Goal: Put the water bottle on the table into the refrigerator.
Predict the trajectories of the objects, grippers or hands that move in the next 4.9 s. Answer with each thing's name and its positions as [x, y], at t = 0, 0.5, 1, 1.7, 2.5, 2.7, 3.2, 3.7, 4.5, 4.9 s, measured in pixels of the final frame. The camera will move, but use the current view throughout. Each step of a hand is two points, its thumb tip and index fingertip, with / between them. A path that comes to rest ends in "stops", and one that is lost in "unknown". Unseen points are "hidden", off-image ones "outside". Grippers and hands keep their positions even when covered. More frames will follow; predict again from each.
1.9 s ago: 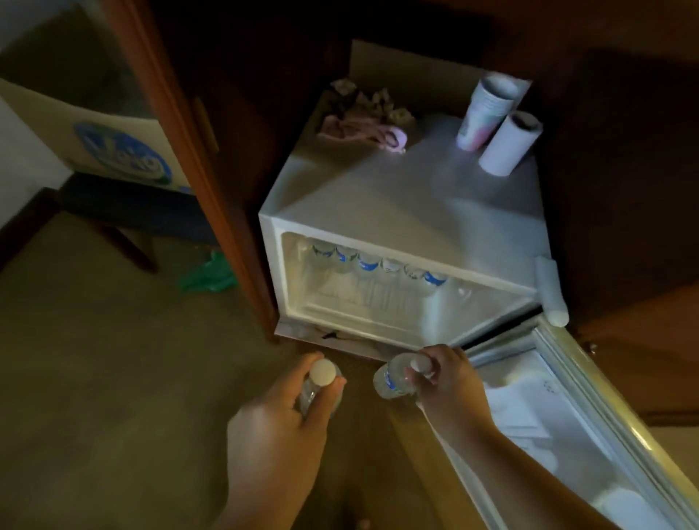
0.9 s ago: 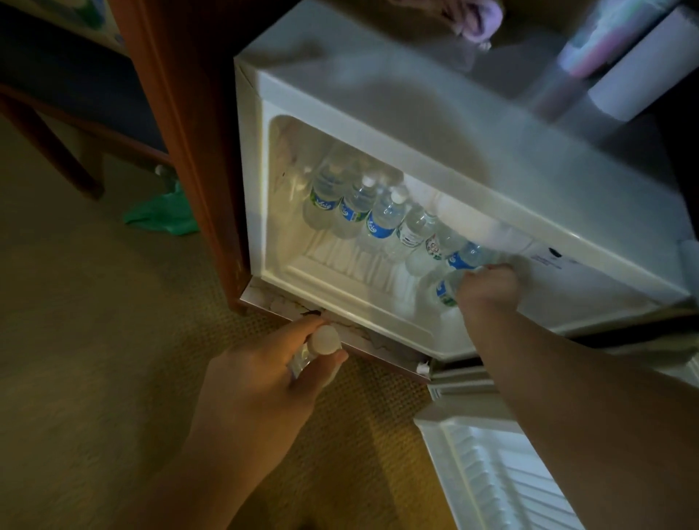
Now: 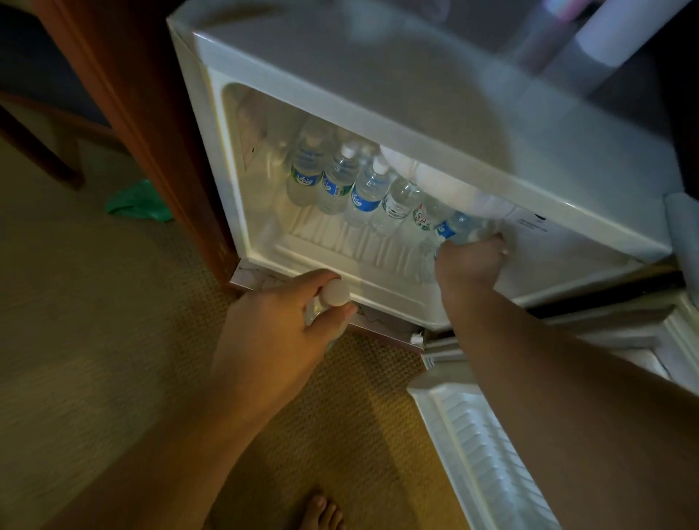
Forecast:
clear water bottle with blue-green label: [437, 262] [462, 257] stops
clear water bottle with plain blue label: [325, 306] [406, 279] [427, 260] [428, 251] [432, 247] [432, 247] [432, 247] hidden hidden hidden
left hand: [351, 300]/[342, 283] [432, 262]/[421, 255] [448, 247]/[442, 232] [454, 236]/[446, 215] [368, 332]/[369, 284] [499, 324]/[494, 203] unknown
right hand: [453, 241]/[496, 238] [421, 338]/[445, 314] [413, 374]/[443, 339] [399, 352]/[431, 314] [388, 386]/[432, 322] [521, 502]/[585, 330] unknown

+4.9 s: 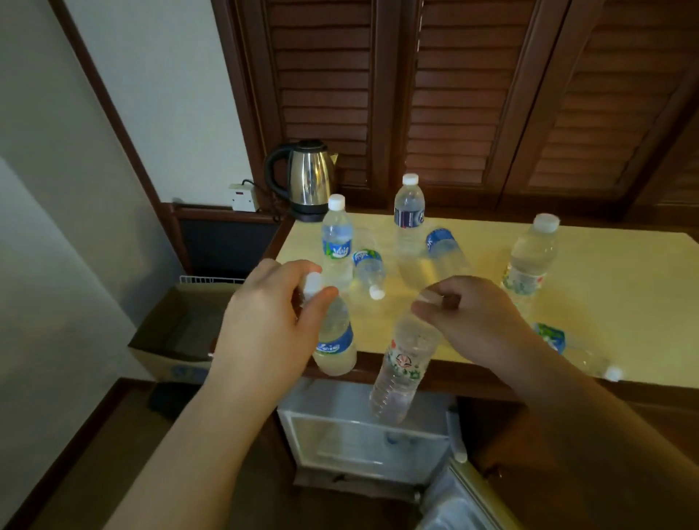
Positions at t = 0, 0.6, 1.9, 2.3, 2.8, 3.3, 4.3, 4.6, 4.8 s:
water bottle with blue logo label and cream cap: [331, 331] outside [335, 475] [337, 459] [342, 450] [351, 442] [356, 442] [355, 446] [352, 447]
clear water bottle with white patterned label: [405, 363] [386, 527] [373, 445] [370, 440] [371, 434] stops
left hand: [327, 290]/[316, 267] [303, 524]/[298, 501] [340, 456]/[338, 446] [343, 443]/[340, 434] [348, 431]/[346, 424] [356, 421]/[354, 412] [360, 423]/[355, 411] [362, 428]/[353, 408] [357, 438]/[345, 415]
right hand: [414, 302]/[419, 301] [382, 507]/[381, 487] [377, 435]/[379, 432] [374, 429]/[376, 427] [371, 425]/[380, 417] [374, 422]/[381, 417] [373, 445]/[383, 434] [375, 463]/[384, 453] [375, 469]/[384, 458]

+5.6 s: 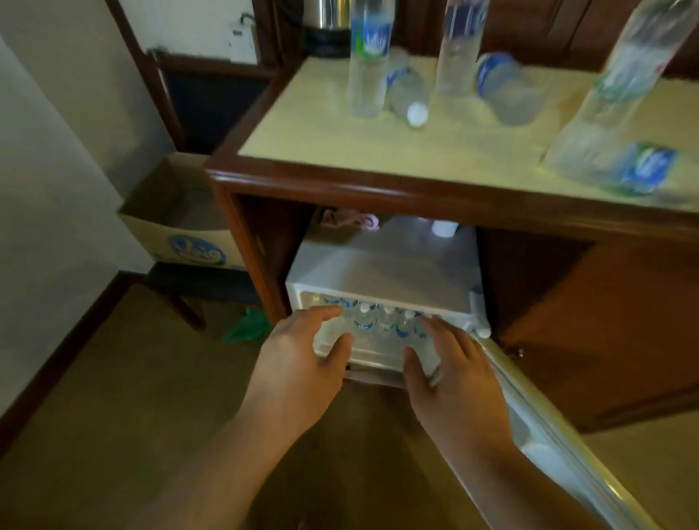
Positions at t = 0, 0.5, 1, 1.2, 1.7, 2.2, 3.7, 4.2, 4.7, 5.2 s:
clear water bottle with blue-green label: [370, 46] [370, 46] [370, 46] [370, 46] [373, 58] [348, 62] [319, 372] [314, 375] [309, 367] [321, 341]
clear water bottle with blue-green label: [404, 87] [404, 87] [404, 87] [404, 87] [406, 82] [430, 39] [352, 341] [343, 320] [342, 315] [346, 315]
left hand: [348, 336]/[340, 302] outside outside outside outside outside [322, 360]/[316, 352] [317, 364]/[313, 356] [313, 361]/[311, 355] [326, 340]/[321, 335]
right hand: [407, 350]/[421, 314] [696, 35]/outside outside [413, 52]/[440, 44] [397, 98]/[424, 89] outside [348, 333]/[353, 324] [343, 306]/[348, 300] [342, 300]/[348, 295] [346, 312]/[349, 297]

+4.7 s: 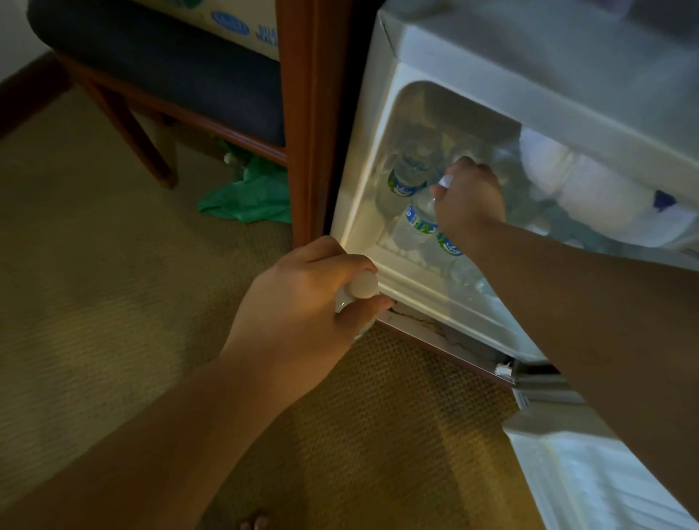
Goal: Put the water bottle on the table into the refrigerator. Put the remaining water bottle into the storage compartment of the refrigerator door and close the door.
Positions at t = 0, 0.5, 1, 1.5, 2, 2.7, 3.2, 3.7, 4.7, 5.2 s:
clear water bottle with blue-green label: [356, 303] [395, 251] [419, 239] [404, 216] [407, 210] stops
left hand: [385, 296]/[377, 278] [417, 253]/[404, 239] [436, 208]/[424, 197] [416, 185]/[403, 180] [424, 186]/[420, 171] [449, 279]/[440, 202] unknown
right hand: [442, 181]/[454, 178] [454, 206]/[471, 175] [471, 277]/[496, 248] [487, 300]/[511, 271] [490, 313]/[517, 280] [533, 342]/[561, 289] unknown

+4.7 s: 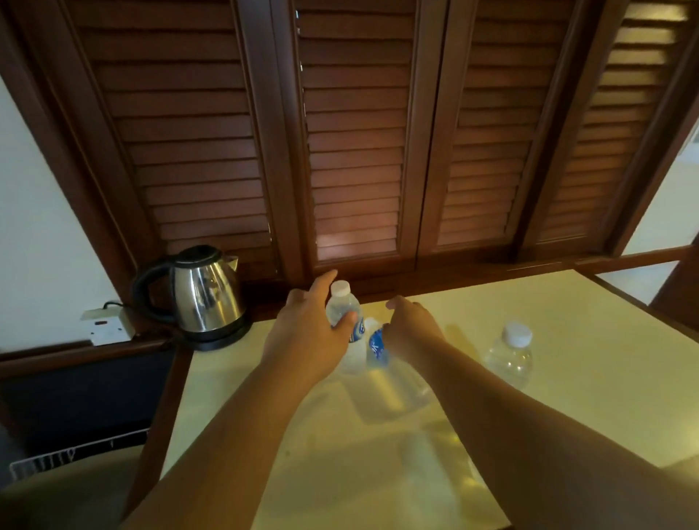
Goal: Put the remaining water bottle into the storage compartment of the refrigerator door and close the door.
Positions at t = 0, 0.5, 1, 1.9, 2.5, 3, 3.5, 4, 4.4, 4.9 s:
clear water bottle with dark navy label: [347, 325] [350, 331] [333, 372] outside outside outside outside outside outside outside
clear water bottle with bright blue label: [388, 358] [388, 363] [406, 394] hidden outside outside outside outside outside outside
left hand: [355, 306]/[331, 263] [354, 289]/[341, 278] [334, 327]/[320, 320] outside outside outside outside outside outside outside
right hand: [389, 330]/[390, 306] [376, 337]/[381, 334] [374, 328]/[376, 332] outside outside outside outside outside outside outside

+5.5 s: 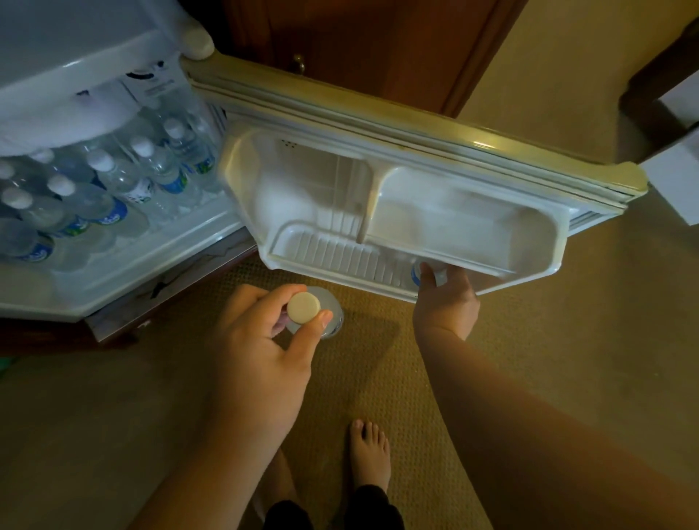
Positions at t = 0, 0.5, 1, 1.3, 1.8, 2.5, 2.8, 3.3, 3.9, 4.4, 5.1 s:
clear water bottle with dark navy label: [317, 313] [364, 288] [324, 237] [348, 241] [364, 259] [408, 266] [411, 263] [419, 268] hidden hidden hidden
clear water bottle with bright blue label: [424, 273] [429, 269] [429, 270] [429, 270] [434, 274] [442, 280] [449, 280] [449, 280] hidden hidden hidden
left hand: [324, 314]/[308, 294] [371, 290]/[351, 271] [328, 232]/[308, 221] [351, 231]/[338, 217] [369, 249]/[355, 243] [421, 260]/[403, 248] [427, 254]/[405, 240] [405, 302]/[384, 272] unknown
right hand: [429, 263]/[439, 269] [438, 256]/[450, 266] [437, 252]/[451, 258] [429, 264]/[443, 272] [431, 245]/[445, 248] [437, 268]/[453, 268] [439, 286]/[464, 266] [443, 314]/[459, 285] unknown

